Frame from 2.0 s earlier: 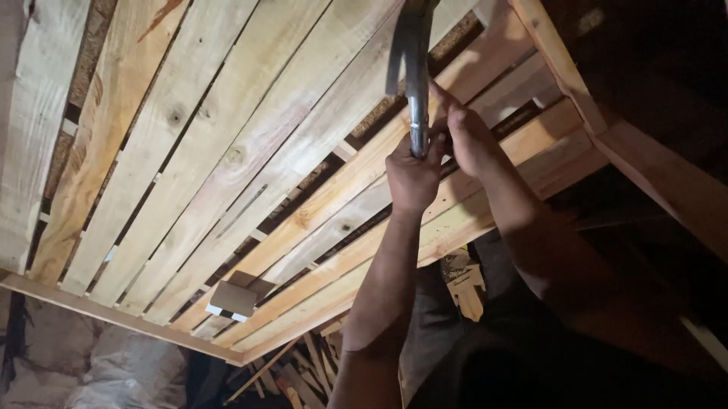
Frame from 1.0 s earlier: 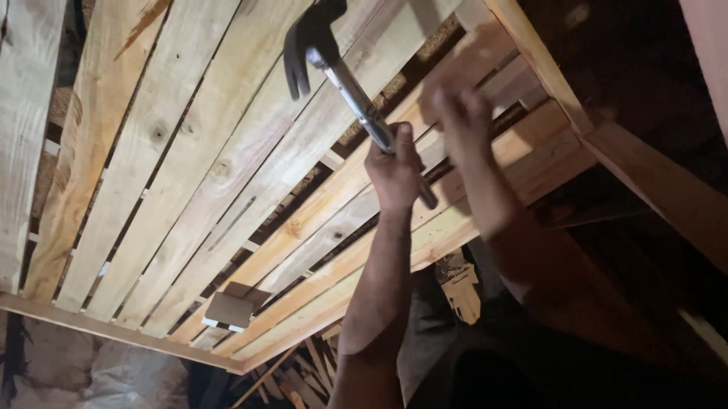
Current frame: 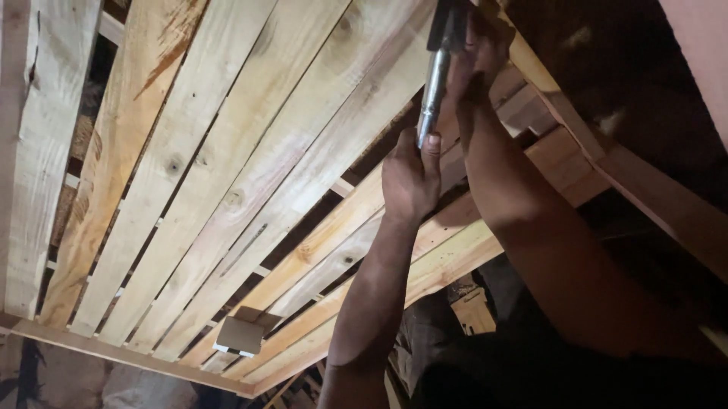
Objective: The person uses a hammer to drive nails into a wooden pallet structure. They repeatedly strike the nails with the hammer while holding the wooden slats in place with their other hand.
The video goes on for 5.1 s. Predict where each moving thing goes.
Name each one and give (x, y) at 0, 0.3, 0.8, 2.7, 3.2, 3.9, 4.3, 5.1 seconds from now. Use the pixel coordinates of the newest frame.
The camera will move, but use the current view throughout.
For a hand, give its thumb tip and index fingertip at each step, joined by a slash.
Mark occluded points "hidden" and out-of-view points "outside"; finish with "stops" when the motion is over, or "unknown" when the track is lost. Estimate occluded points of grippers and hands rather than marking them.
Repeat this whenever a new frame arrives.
claw hammer with metal shaft: (433, 89) (428, 80) (386, 153) (440, 202) (472, 176) (484, 149) (458, 237) (465, 270)
left hand: (434, 137)/(427, 150) (427, 136)/(422, 151) (419, 183)/(413, 183) (465, 241)/(453, 247) (477, 222)/(469, 224) (479, 189)/(468, 195) (487, 267)/(471, 272) (497, 300)/(493, 309)
right hand: (451, 20)/(457, 17) (445, 16)/(448, 26) (468, 42)/(471, 48) (521, 88)/(518, 87) (514, 91)/(506, 94) (515, 76)/(514, 80) (529, 219)/(501, 183) (501, 289)/(496, 292)

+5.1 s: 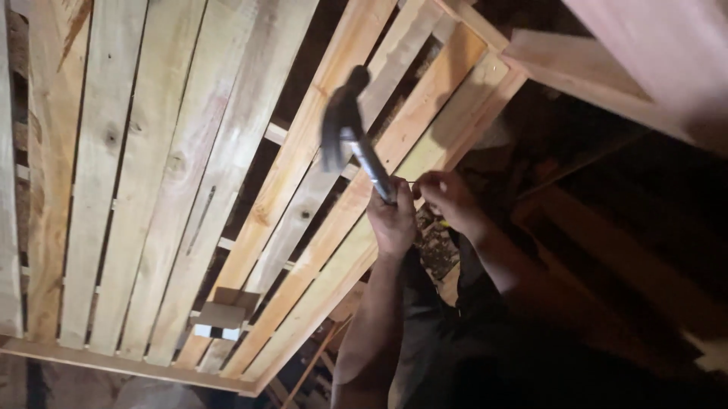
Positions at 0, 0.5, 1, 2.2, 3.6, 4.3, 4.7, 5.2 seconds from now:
claw hammer with metal shaft: (366, 157) (377, 124) (377, 139) (391, 82) (404, 120) (383, 149) (382, 129) (412, 133)
left hand: (403, 182)/(403, 192) (405, 154)/(397, 157) (403, 166)/(396, 173) (403, 126)/(401, 134) (428, 152)/(422, 170) (424, 163)/(424, 165) (422, 157)/(425, 166) (437, 162)/(427, 172)
right hand: (419, 183)/(417, 189) (442, 52)/(441, 65) (403, 14)/(406, 12) (424, 2)/(417, 4) (426, 124)/(412, 93) (437, 162)/(424, 164) (459, 121)/(455, 124) (478, 42)/(473, 37)

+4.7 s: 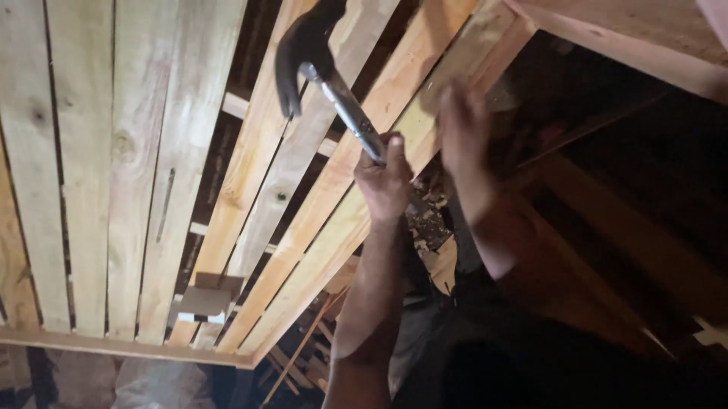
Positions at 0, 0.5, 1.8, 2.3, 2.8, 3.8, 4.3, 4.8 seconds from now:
claw hammer with metal shaft: (346, 105) (386, 108) (425, 65) (537, 166) (586, 210) (391, 204) (427, 118) (439, 107)
left hand: (397, 140)/(401, 150) (417, 144)/(406, 156) (419, 107)/(407, 116) (513, 192)/(495, 192) (561, 233)/(553, 210) (398, 236)/(389, 242) (430, 149)/(446, 164) (447, 139)/(453, 154)
right hand: (446, 91)/(442, 94) outside (448, 0)/(448, 7) unknown

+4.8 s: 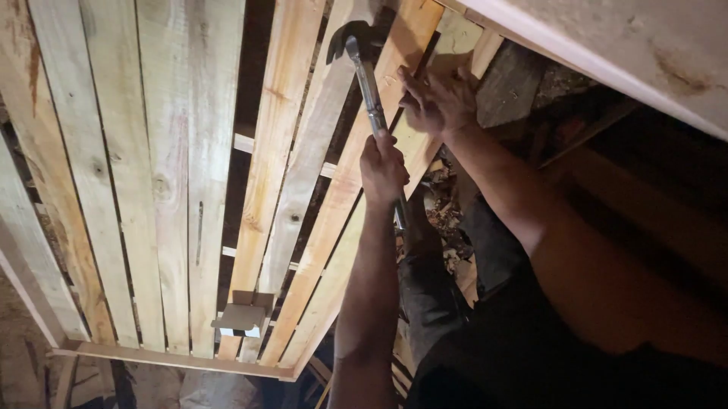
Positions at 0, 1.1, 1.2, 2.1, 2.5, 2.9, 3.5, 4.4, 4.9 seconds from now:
claw hammer with metal shaft: (372, 102) (407, 114) (405, 108) (375, 148) (375, 147) (378, 151) (401, 73) (393, 105) (364, 154)
grey wooden slat with a dark knot: (299, 189) (299, 189) (299, 189) (299, 189) (299, 189) (299, 189) (299, 189) (299, 189) (281, 185)
left hand: (379, 129)/(398, 143) (415, 139)/(407, 143) (411, 151)/(411, 148) (382, 178)/(385, 197) (383, 179)/(385, 197) (388, 184)/(388, 202) (405, 115)/(396, 130) (399, 139)/(390, 143) (347, 105)/(297, 93)
right hand: (405, 105)/(402, 64) (444, 88)/(446, 84) (414, 101)/(418, 78) outside (419, 6)/outside (413, 94)/(413, 58) (458, 56)/(438, 68) (433, 85)/(438, 94) (368, 54)/(369, 13)

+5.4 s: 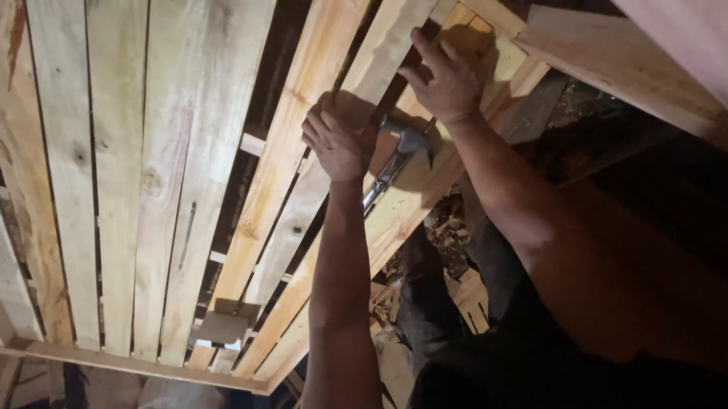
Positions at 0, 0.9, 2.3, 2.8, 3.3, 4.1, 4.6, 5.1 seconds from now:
claw hammer with metal shaft: (387, 174) (387, 174) (398, 98) (411, 100) (386, 171) (367, 185) stops
grey wooden slat with a dark knot: (307, 200) (307, 205) (230, 211) stops
left hand: (386, 113)/(326, 96) (378, 121)/(327, 99) (405, 155)/(405, 161) (416, 151)/(420, 152) (395, 205)/(386, 207) (345, 52)/(309, 66) (341, 75)/(294, 54) (362, 206)/(351, 205)
right hand: (397, 68)/(415, 34) (403, 69)/(420, 35) (408, 65)/(417, 58) (422, 79)/(427, 65) (410, 62)/(401, 38) (359, 47)/(368, 9) (361, 42)/(364, 0) (357, 46)/outside

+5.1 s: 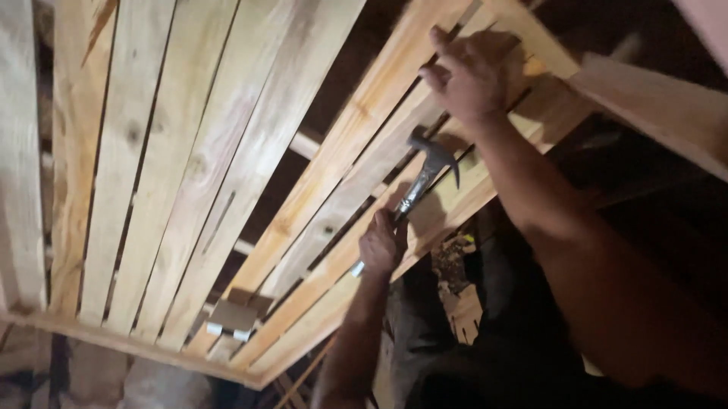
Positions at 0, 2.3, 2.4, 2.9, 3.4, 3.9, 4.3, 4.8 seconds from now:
claw hammer with metal shaft: (414, 193) (437, 70) (418, 67) (387, 190) stops
left hand: (403, 215)/(391, 213) (440, 110)/(436, 117) (425, 115)/(427, 124) (351, 162)/(325, 144) (340, 49)/(289, 30) (344, 61)/(295, 30) (349, 56)/(297, 33) (344, 62)/(298, 37)
right hand: (425, 68)/(438, 27) (459, 56)/(460, 63) (453, 68)/(457, 53) (413, 38)/(424, 34) (370, 27)/outside stops

